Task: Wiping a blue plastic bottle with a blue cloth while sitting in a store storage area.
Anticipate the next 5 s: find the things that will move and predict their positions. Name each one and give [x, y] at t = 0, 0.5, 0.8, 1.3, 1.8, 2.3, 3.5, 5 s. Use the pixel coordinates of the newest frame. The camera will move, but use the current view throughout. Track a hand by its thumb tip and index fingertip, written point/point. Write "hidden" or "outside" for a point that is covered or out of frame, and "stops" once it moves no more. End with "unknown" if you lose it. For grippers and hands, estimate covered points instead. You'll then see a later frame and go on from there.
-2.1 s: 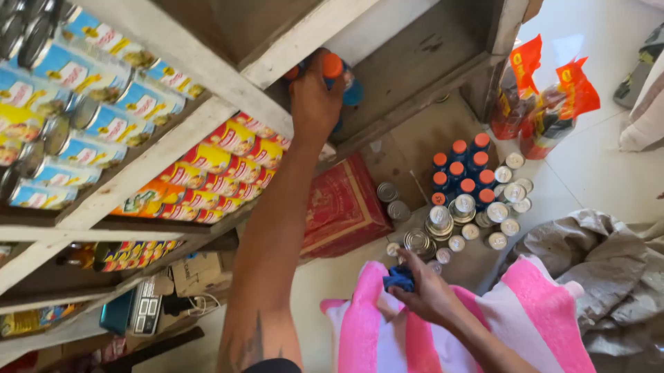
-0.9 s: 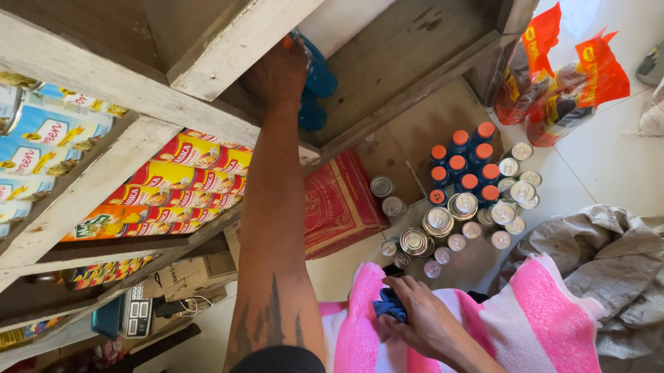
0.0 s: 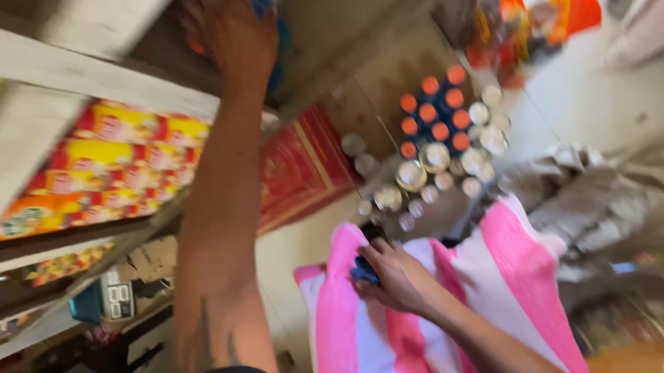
blue cloth: [364, 270] [372, 278] [394, 258] [379, 268] [357, 272] outside outside outside
blue drink bottle with orange cap: [254, 31] [243, 48] [243, 48] hidden hidden hidden hidden hidden
blue drink bottle with orange cap: [408, 152] [408, 152] [406, 153] [360, 202] [280, 286] outside outside outside
left hand: [257, 10]/outside [392, 142]/[387, 128] [410, 145]/[390, 146] [381, 146]/[370, 152] [273, 332]/[278, 306] outside outside outside
right hand: [362, 289]/[360, 255] [373, 285]/[374, 264] [381, 286]/[377, 256] [381, 291]/[374, 261] [355, 288]/[355, 266] [379, 365]/[376, 339] outside outside

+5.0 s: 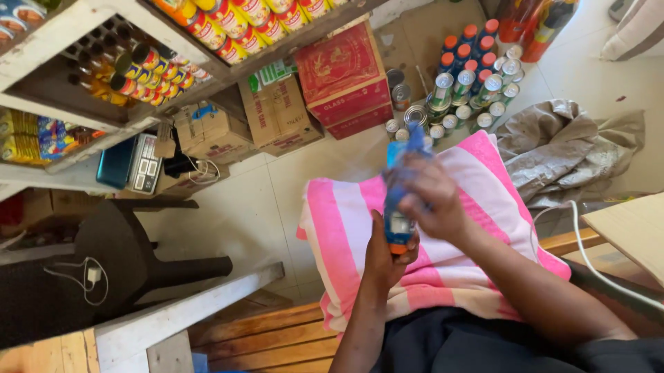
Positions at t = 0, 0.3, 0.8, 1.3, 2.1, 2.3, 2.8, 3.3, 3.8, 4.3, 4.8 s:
blue cloth: [407, 166] [414, 162] [403, 164] [433, 128] [405, 151] [406, 157] [415, 146] [412, 161] [431, 169] [439, 177] [436, 169]
blue drink bottle with orange cap: [398, 202] [405, 208] [395, 206] [406, 204] [395, 201] [387, 202] [396, 196] [390, 202] [401, 202] [414, 211] [390, 198]
left hand: [376, 210]/[407, 219] [373, 208]/[412, 222] [367, 210]/[406, 216] [381, 216]/[415, 217] [416, 230]/[388, 208] [408, 233]/[379, 205] [390, 224]/[379, 195] [386, 223]/[380, 199] [389, 237]/[379, 210] [382, 234]/[394, 230] [377, 226]/[342, 204]
right hand: [398, 198]/[393, 183] [391, 180]/[394, 176] [387, 194]/[383, 181] [422, 132]/[421, 110] [385, 178]/[388, 178] [381, 204]/[389, 202] [394, 164]/[392, 160] [390, 174]/[389, 172] [424, 165]/[402, 153] [428, 167]/[417, 160] [415, 158]/[418, 154]

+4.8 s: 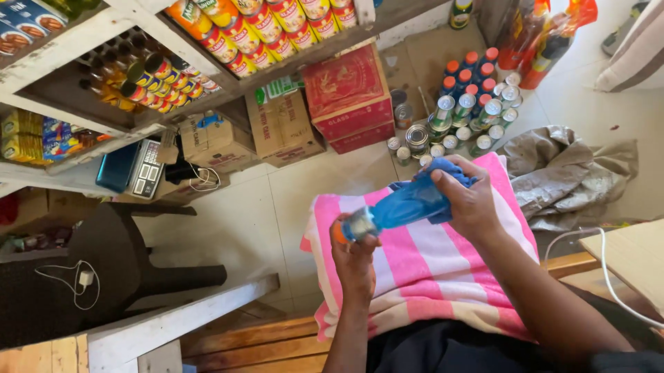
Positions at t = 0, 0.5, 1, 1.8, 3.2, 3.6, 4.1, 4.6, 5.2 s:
blue cloth: [441, 184] [416, 207] [419, 212] [389, 219] [404, 198] [413, 199] [398, 207] [402, 221] [405, 224]
blue drink bottle with orange cap: [394, 210] [375, 218] [370, 216] [370, 216] [389, 221] [394, 227] [382, 216] stops
left hand: [380, 237]/[345, 214] [332, 197]/[351, 194] [325, 195]/[354, 190] [336, 199]/[333, 177] [348, 198]/[355, 171] [371, 201]/[366, 174] [369, 192]/[360, 168] [343, 191]/[348, 167] [341, 190]/[354, 168]
right hand: [422, 173]/[424, 169] [420, 183]/[407, 193] [433, 199]/[412, 199] [383, 225]/[378, 192] [404, 207]/[392, 192] [401, 216]/[401, 188] [394, 233]/[397, 190] [411, 226]/[391, 195] [409, 235]/[395, 196]

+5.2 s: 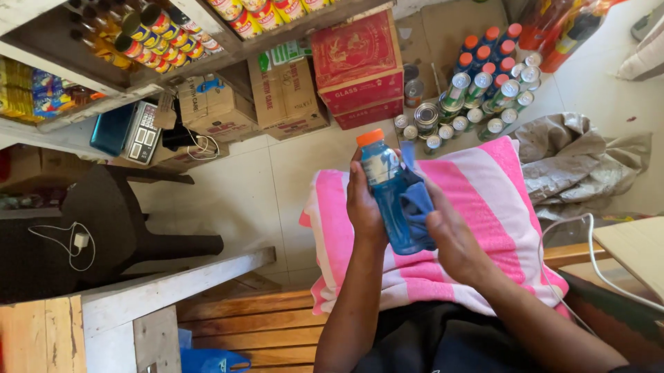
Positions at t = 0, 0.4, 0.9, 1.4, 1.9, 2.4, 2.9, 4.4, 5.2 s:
blue cloth: [416, 202] [419, 194] [431, 188] [449, 191] [411, 200] [431, 194] [422, 210] [420, 210] [431, 196]
blue drink bottle with orange cap: [390, 193] [388, 190] [405, 199] [388, 199] [383, 197] [403, 206] [402, 209] [400, 205] [405, 211]
left hand: [350, 164]/[364, 142] [346, 173]/[358, 141] [363, 177]/[374, 146] [341, 172]/[365, 152] [353, 172]/[371, 155] [376, 178]/[394, 158] [388, 170]/[407, 157] [385, 169]/[405, 166] [373, 177]/[400, 167]
right hand: [421, 213]/[407, 173] [406, 221]/[413, 186] [411, 205]/[416, 189] [451, 166]/[450, 173] [397, 237]/[399, 189] [419, 200]/[409, 187] [404, 219]/[406, 207] [399, 222]/[403, 219] [412, 187]/[407, 205]

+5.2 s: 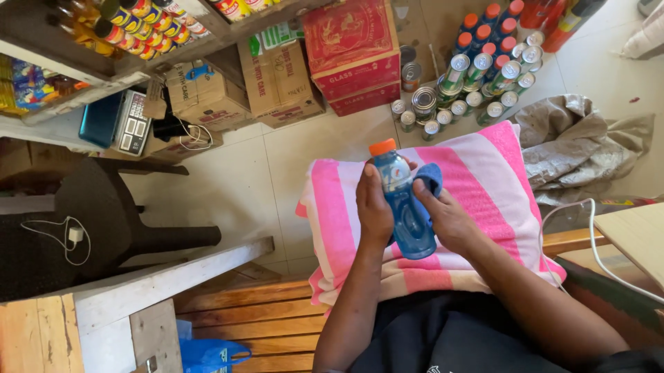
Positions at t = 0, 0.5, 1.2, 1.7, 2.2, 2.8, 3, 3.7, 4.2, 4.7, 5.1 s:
blue cloth: [428, 183] [446, 171] [448, 180] [461, 179] [418, 174] [461, 183] [464, 182] [457, 193] [467, 188] stops
blue drink bottle with orange cap: [403, 200] [417, 170] [410, 186] [434, 193] [449, 197] [437, 192] [439, 192] [435, 209] [436, 200] [433, 194] [437, 207]
left hand: [369, 166]/[396, 155] [386, 220]/[380, 204] [417, 237]/[382, 210] [441, 251]/[419, 219] [432, 252]/[443, 232] [410, 235]/[427, 236] [402, 229]/[425, 232] [397, 230]/[442, 256] [422, 243]/[433, 242] [441, 239]/[408, 217] [402, 229]/[441, 246]
right hand: [409, 175]/[404, 194] [430, 179]/[404, 162] [408, 204]/[405, 175] [454, 199]/[407, 175] [471, 198]/[428, 189] [448, 197]/[418, 184] [449, 196]/[416, 181] [455, 212]/[418, 192] [449, 208]/[415, 173] [437, 201]/[416, 170] [452, 210]/[417, 174]

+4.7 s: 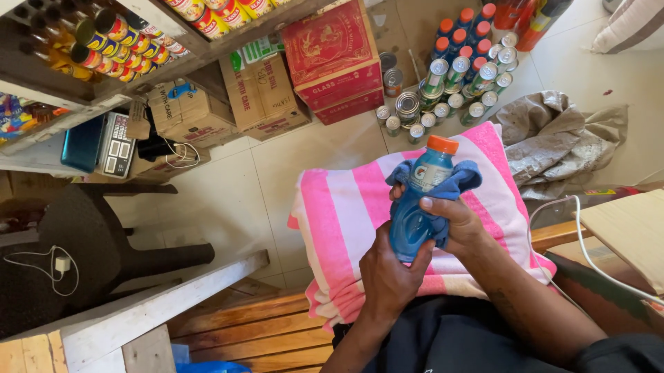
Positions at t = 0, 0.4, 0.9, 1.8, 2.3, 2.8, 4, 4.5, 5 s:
blue cloth: [452, 186] [454, 191] [463, 177] [463, 166] [466, 164] [466, 159] [452, 151] [447, 169] [432, 171]
blue drink bottle with orange cap: [420, 200] [425, 212] [421, 210] [424, 219] [429, 215] [429, 208] [421, 225] [406, 202] [416, 217]
left hand: [431, 244]/[398, 224] [393, 236]/[432, 250] [413, 247]/[403, 245] [392, 232]/[424, 241] [428, 258]/[417, 237] [432, 254]/[412, 222] [417, 259]/[399, 235] [415, 239]/[393, 217] [404, 241]/[425, 238]
right hand: [424, 207]/[403, 177] [439, 216]/[403, 182] [439, 186]/[418, 163] [454, 181]/[428, 169] [454, 176]/[433, 167] [454, 177]/[435, 162] [441, 164]/[415, 145] [468, 140]/[414, 136] [437, 168]/[401, 159]

